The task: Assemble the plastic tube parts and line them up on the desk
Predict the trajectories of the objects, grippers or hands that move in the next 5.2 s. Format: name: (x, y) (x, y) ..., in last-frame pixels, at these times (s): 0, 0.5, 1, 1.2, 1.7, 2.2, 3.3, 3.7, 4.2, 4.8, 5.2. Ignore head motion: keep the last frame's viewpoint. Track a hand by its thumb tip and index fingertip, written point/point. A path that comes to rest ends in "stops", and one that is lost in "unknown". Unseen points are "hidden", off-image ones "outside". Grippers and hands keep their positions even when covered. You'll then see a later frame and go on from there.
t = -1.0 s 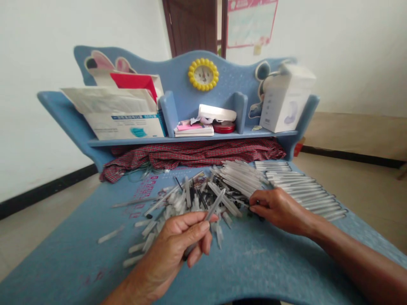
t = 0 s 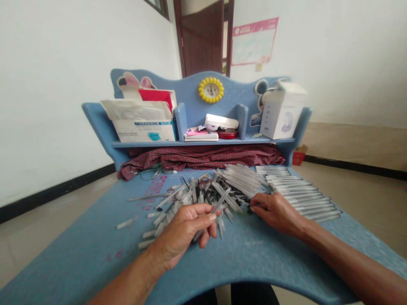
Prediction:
translucent pen with black end: (211, 213) (210, 212) (211, 214) (212, 215) (203, 207) (203, 208) (210, 211) (214, 217) (213, 218) (211, 216) (212, 203)
clear pen cap: hidden hidden hidden hidden hidden hidden (231, 185) (232, 198) (231, 201) (228, 200) (227, 186)
left hand: (218, 216)/(220, 223) (217, 212)/(221, 215) (218, 215)/(220, 223) (219, 217)/(222, 222) (211, 205)/(212, 211) (210, 207)/(212, 214) (215, 214)/(217, 224) (216, 219)/(219, 230) (217, 220)/(219, 230) (216, 216)/(216, 229) (214, 207)/(212, 216)
right hand: (254, 209)/(252, 212) (256, 205)/(255, 208) (254, 211)/(252, 213) (252, 213)/(254, 219) (250, 213)/(248, 214) (227, 213)/(232, 214) (232, 186)/(233, 186) (233, 199)/(235, 200) (233, 201)/(233, 205) (232, 198)/(231, 202) (226, 194)/(224, 195)

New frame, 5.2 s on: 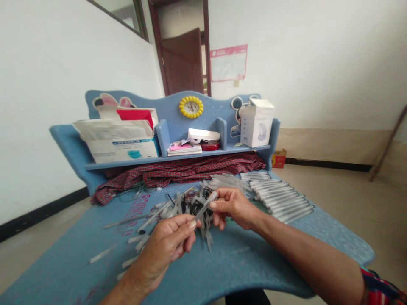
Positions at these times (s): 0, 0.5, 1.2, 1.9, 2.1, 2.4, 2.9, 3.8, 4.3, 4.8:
translucent pen barrel: hidden hidden hidden (210, 207) (210, 207) (210, 207) (210, 207) (201, 207) (172, 217) (174, 217)
clear pen cap: (211, 198) (216, 198) (217, 191) hidden hidden hidden hidden hidden hidden hidden
left hand: (199, 221)/(199, 231) (200, 222)/(203, 233) (201, 224)/(202, 237) (203, 229)/(204, 232) (202, 229)/(204, 232) (204, 231)/(205, 235) (202, 232)/(204, 234) (192, 220)/(194, 229) (183, 211)/(182, 218) (186, 212)/(185, 218)
right hand: (210, 206)/(209, 208) (205, 210)/(203, 218) (203, 206)/(204, 210) (263, 175)/(258, 175) (262, 176)/(257, 176) (262, 177)/(257, 176) (263, 177)/(259, 178) (224, 215)/(225, 217) (212, 209)/(218, 214) (236, 212)/(236, 210)

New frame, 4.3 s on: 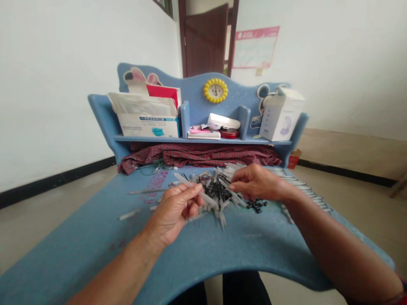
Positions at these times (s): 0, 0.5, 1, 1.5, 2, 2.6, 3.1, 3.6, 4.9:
translucent pen barrel: (196, 190) (199, 190) (178, 183) (168, 182) (174, 183) (200, 191) (192, 182) (197, 187) (196, 192)
thin ink refill: hidden hidden (226, 178) (214, 195) (216, 194) hidden hidden hidden hidden
left hand: (203, 188)/(201, 194) (206, 189)/(204, 194) (184, 179)/(185, 185) (173, 176)/(174, 184) (182, 178)/(180, 185) (203, 189)/(207, 193) (193, 181)/(197, 184) (197, 183)/(200, 188) (204, 188)/(203, 194)
right hand: (230, 191)/(235, 197) (249, 199)/(248, 198) (244, 191)/(245, 196) (240, 209)/(242, 213) (240, 209)/(241, 214) (222, 199)/(228, 201) (257, 206)/(250, 209) (228, 204)/(230, 204) (218, 201)/(218, 196)

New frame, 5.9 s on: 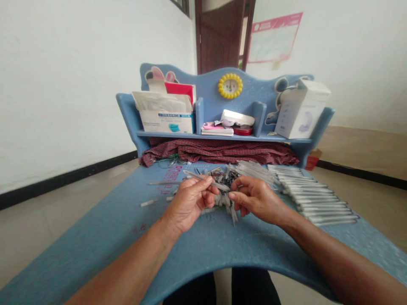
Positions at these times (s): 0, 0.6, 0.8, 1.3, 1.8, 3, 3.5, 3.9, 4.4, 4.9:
translucent pen barrel: (207, 180) (205, 181) (206, 181) (206, 179) (213, 175) (201, 187) (208, 200) (214, 209) (217, 210) (216, 214)
clear pen cap: hidden hidden hidden hidden hidden hidden hidden hidden (239, 179) (238, 192)
left hand: (214, 180)/(214, 185) (214, 181)/(213, 184) (215, 181)/(214, 184) (218, 181)/(216, 182) (212, 174)/(209, 176) (210, 175)/(213, 176) (220, 186)/(226, 190) (226, 195)/(231, 202) (229, 201)/(233, 211) (230, 205)/(233, 215)
right hand: (228, 193)/(232, 198) (229, 188)/(231, 198) (229, 189)/(232, 197) (231, 187)/(234, 201) (236, 182)/(238, 197) (263, 200)/(260, 202) (248, 196)/(249, 197) (249, 190)/(249, 190) (243, 178)/(243, 178) (241, 193)/(242, 193)

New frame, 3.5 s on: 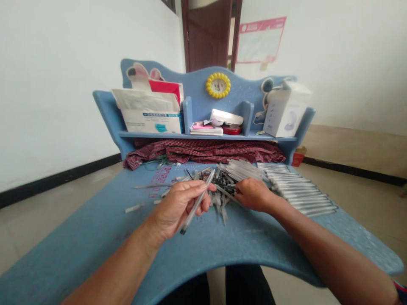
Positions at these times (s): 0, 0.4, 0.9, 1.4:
translucent pen barrel: (198, 202) (203, 211) (207, 212) (206, 216)
clear pen cap: hidden hidden (229, 179) (228, 192)
left hand: (209, 187)/(216, 190) (215, 196)/(221, 203) (219, 202)/(223, 212) (220, 205)/(223, 215)
right hand: (238, 195)/(240, 197) (239, 189)/(239, 189) (232, 178)/(233, 177) (231, 193)/(232, 193)

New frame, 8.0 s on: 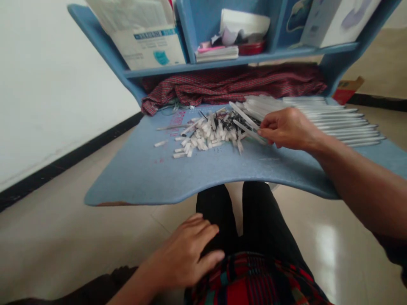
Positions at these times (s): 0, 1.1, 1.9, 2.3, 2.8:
translucent pen barrel: (245, 117) (240, 117) (197, 99) (201, 104) (191, 104)
left hand: (218, 252)/(221, 233) (223, 233)/(232, 229) (208, 95)/(209, 101) (210, 103)/(211, 106) (196, 99)/(198, 105)
right hand: (260, 133)/(264, 138) (257, 134)/(260, 139) (251, 122)/(254, 128) (251, 132)/(253, 138) (250, 132)/(254, 137)

